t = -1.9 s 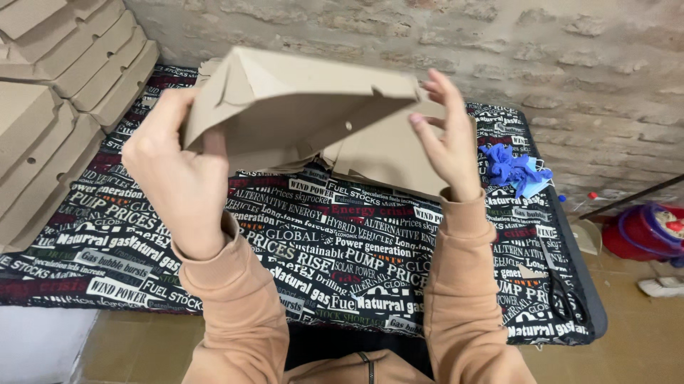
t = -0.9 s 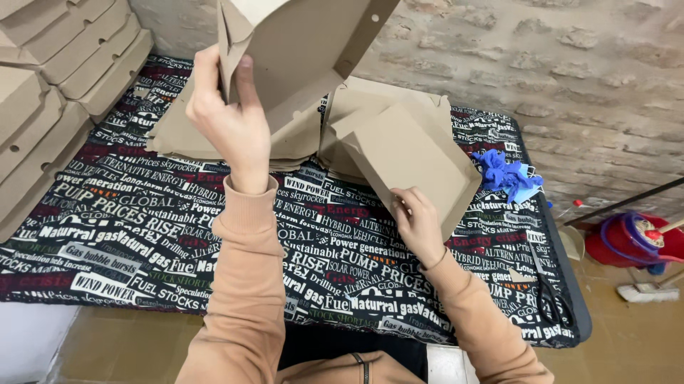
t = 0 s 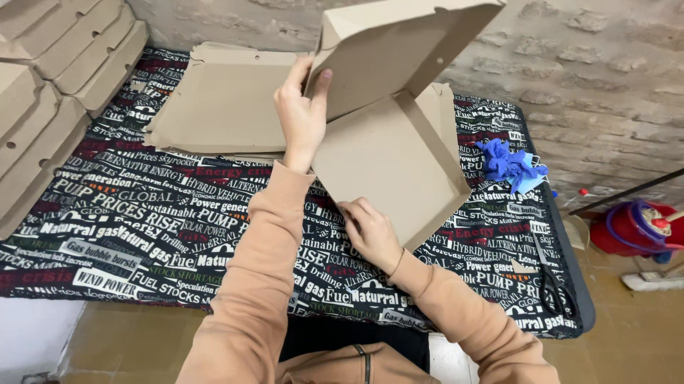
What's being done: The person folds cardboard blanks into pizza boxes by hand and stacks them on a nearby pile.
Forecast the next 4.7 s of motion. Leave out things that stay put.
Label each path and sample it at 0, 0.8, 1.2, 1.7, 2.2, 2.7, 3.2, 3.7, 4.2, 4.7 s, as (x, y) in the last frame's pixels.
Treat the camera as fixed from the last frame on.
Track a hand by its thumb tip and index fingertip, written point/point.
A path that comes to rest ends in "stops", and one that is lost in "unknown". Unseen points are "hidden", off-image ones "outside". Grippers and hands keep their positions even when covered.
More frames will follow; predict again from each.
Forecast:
folded cardboard pizza box lid: (398, 59) (384, 83) (386, 88) (404, 136) (396, 177) (396, 179) (396, 179) (392, 179) (383, 179) (393, 179)
folded cardboard pizza box base: (390, 171) (390, 181) (382, 183) (391, 203) (403, 200) (401, 199) (398, 196) (393, 193) hidden hidden
left hand: (326, 68)/(323, 69) (330, 92)/(328, 87) (321, 138)/(316, 122) (322, 170)/(327, 148) (328, 202)/(336, 173) (335, 209)/(339, 176) (340, 219)/(341, 180) (341, 223)/(342, 183) (354, 234)/(366, 201) (403, 268)/(416, 249)
right hand: (348, 218)/(340, 205) (340, 214)/(334, 202) (413, 202)/(409, 176) (451, 223)/(469, 171) (462, 201)/(476, 171) (466, 195)/(485, 160) (477, 187)/(486, 158) (463, 198)/(474, 166) (447, 219)/(455, 173) (409, 269)/(424, 222)

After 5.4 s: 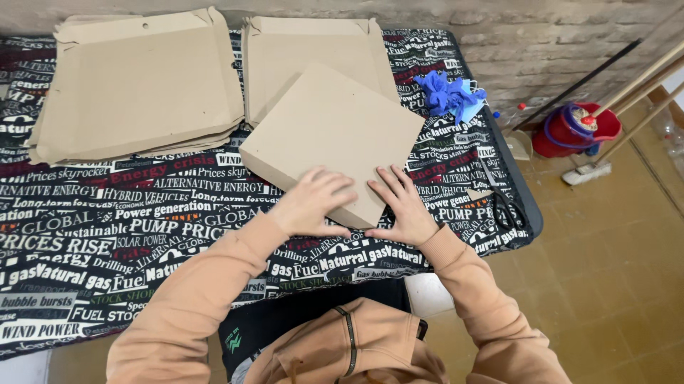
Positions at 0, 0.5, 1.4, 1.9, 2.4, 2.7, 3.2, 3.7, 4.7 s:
folded cardboard pizza box lid: (333, 137) (344, 145) (345, 139) (347, 138) (331, 125) (314, 121) (297, 118) (305, 104) (249, 150)
left hand: (347, 227)/(354, 194) (280, 153)/(260, 134) (272, 187)/(278, 127) (293, 195)/(285, 142) (269, 143)/(253, 121) (218, 119)/(218, 112) (181, 101)/(182, 106) (236, 156)/(212, 137) (264, 200)/(229, 209)
right hand: (362, 238)/(368, 182) (367, 229)/(371, 182) (371, 219)/(376, 180) (370, 224)/(373, 180) (376, 215)/(392, 175) (394, 156)/(420, 114) (379, 123)/(377, 96) (384, 126)/(375, 111) (324, 175)/(324, 168)

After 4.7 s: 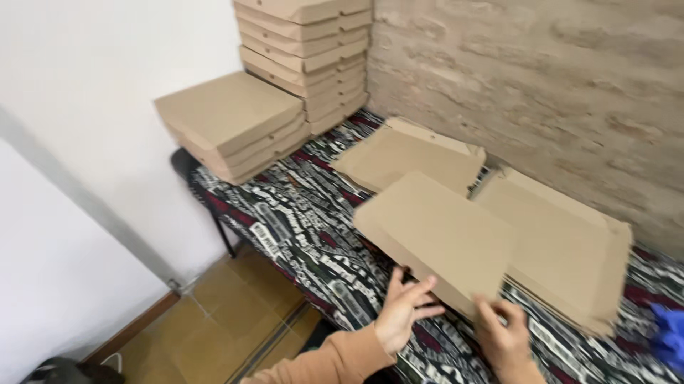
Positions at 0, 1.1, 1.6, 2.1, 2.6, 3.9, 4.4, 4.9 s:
folded cardboard pizza box lid: (436, 235) (348, 150) (207, 111) (292, 92) stops
cardboard box base blank: (550, 245) (550, 245) (550, 245) (550, 245) (550, 245) (548, 213) (540, 217) (539, 209)
left hand: (428, 271)/(393, 261) (319, 204)/(305, 185) (213, 136)/(183, 143) (240, 137)/(199, 121) (428, 220)/(435, 207) (440, 227)/(446, 224) (438, 228)/(444, 225) (457, 230)/(465, 203)
right hand: (480, 299)/(485, 293) (421, 281)/(421, 260) unknown

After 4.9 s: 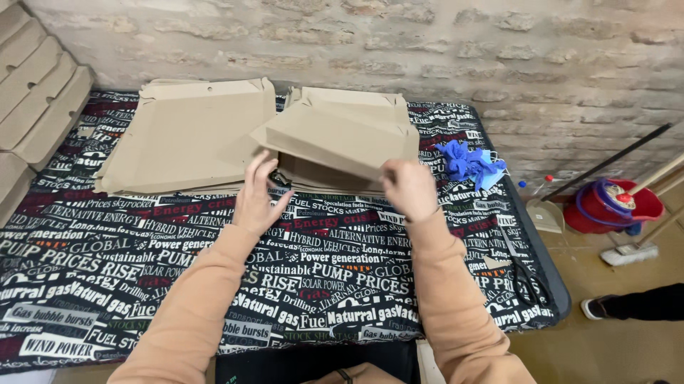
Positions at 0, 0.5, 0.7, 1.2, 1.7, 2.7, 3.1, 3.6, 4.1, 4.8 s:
cardboard box base blank: (340, 137) (268, 180) (279, 174) (287, 174) (295, 175) (321, 156) (313, 188) (321, 178) (308, 179) (298, 182)
left hand: (290, 191)/(281, 163) (290, 197)/(288, 193) (298, 205)/(294, 192) (313, 215)/(297, 193) (318, 224)/(306, 196) (285, 188)/(292, 176) (304, 220)/(311, 214) (310, 241)/(313, 239) (320, 229)/(317, 221) (327, 228)/(327, 221)
right hand: (384, 179)/(382, 174) (334, 235)/(327, 202) (343, 210)/(340, 208) (341, 209)/(338, 207) (336, 216)/(335, 214) (360, 218)/(366, 211) (338, 240)/(331, 216) (339, 239)/(336, 229) (334, 224)/(330, 221) (339, 227)/(337, 224)

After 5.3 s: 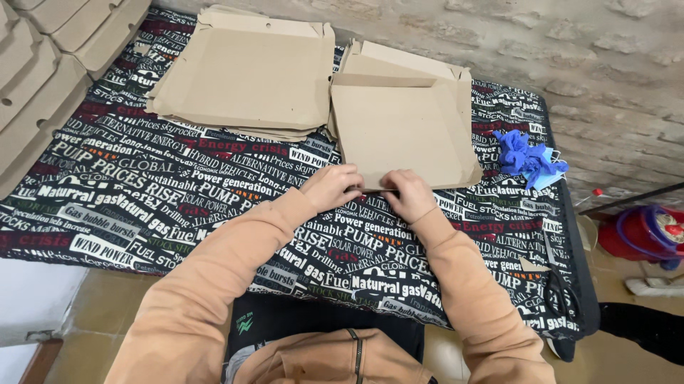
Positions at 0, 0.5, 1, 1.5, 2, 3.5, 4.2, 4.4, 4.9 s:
cardboard box base blank: (402, 133) (410, 125) (396, 136) (390, 129) (404, 123) (420, 134) (432, 129) (464, 136) (464, 136)
cardboard box lid blank with holes: (248, 70) (248, 70) (248, 70) (248, 70) (248, 70) (248, 70) (245, 66) (252, 65) (325, 126)
left hand: (360, 196)/(359, 189) (341, 164)/(350, 148) (361, 208)/(362, 206) (355, 196)/(350, 192) (357, 193)/(353, 182) (306, 140)/(310, 129) (281, 110)/(284, 108) (282, 101)/(284, 99) (368, 173)/(378, 165)
right hand: (383, 192)/(383, 182) (409, 192)/(410, 178) (393, 218)/(382, 193) (393, 190)/(391, 185) (384, 191)/(381, 188) (394, 180)/(387, 177) (396, 172)/(390, 157) (384, 179)/(382, 163) (371, 140)/(384, 127)

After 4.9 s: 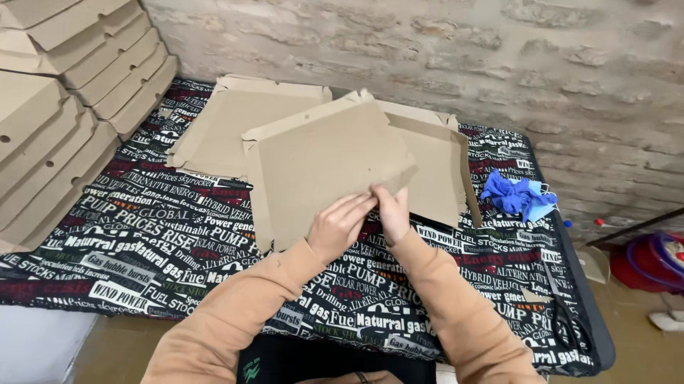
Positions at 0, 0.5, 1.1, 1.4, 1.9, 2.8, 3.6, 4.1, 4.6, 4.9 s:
cardboard box lid blank with holes: (326, 171) (328, 151) (296, 184) (305, 197) (310, 182) (127, 209) (222, 208) (288, 197) (273, 201) (258, 200)
left hand: (367, 212)/(375, 204) (377, 168)/(395, 135) (371, 159)/(386, 120) (372, 155)/(386, 148) (368, 157)/(405, 145) (218, 167)/(224, 160) (303, 148)/(320, 135) (372, 163)/(387, 151) (368, 157)/(382, 147) (375, 183)/(385, 165)
right hand: (369, 182)/(380, 170) (396, 165)/(397, 143) (389, 177)/(385, 164) (404, 180)/(402, 147) (425, 163)/(426, 148) (271, 206)/(227, 160) (364, 154)/(348, 134) (422, 168)/(417, 153) (403, 181)/(391, 143) (396, 188)/(389, 147)

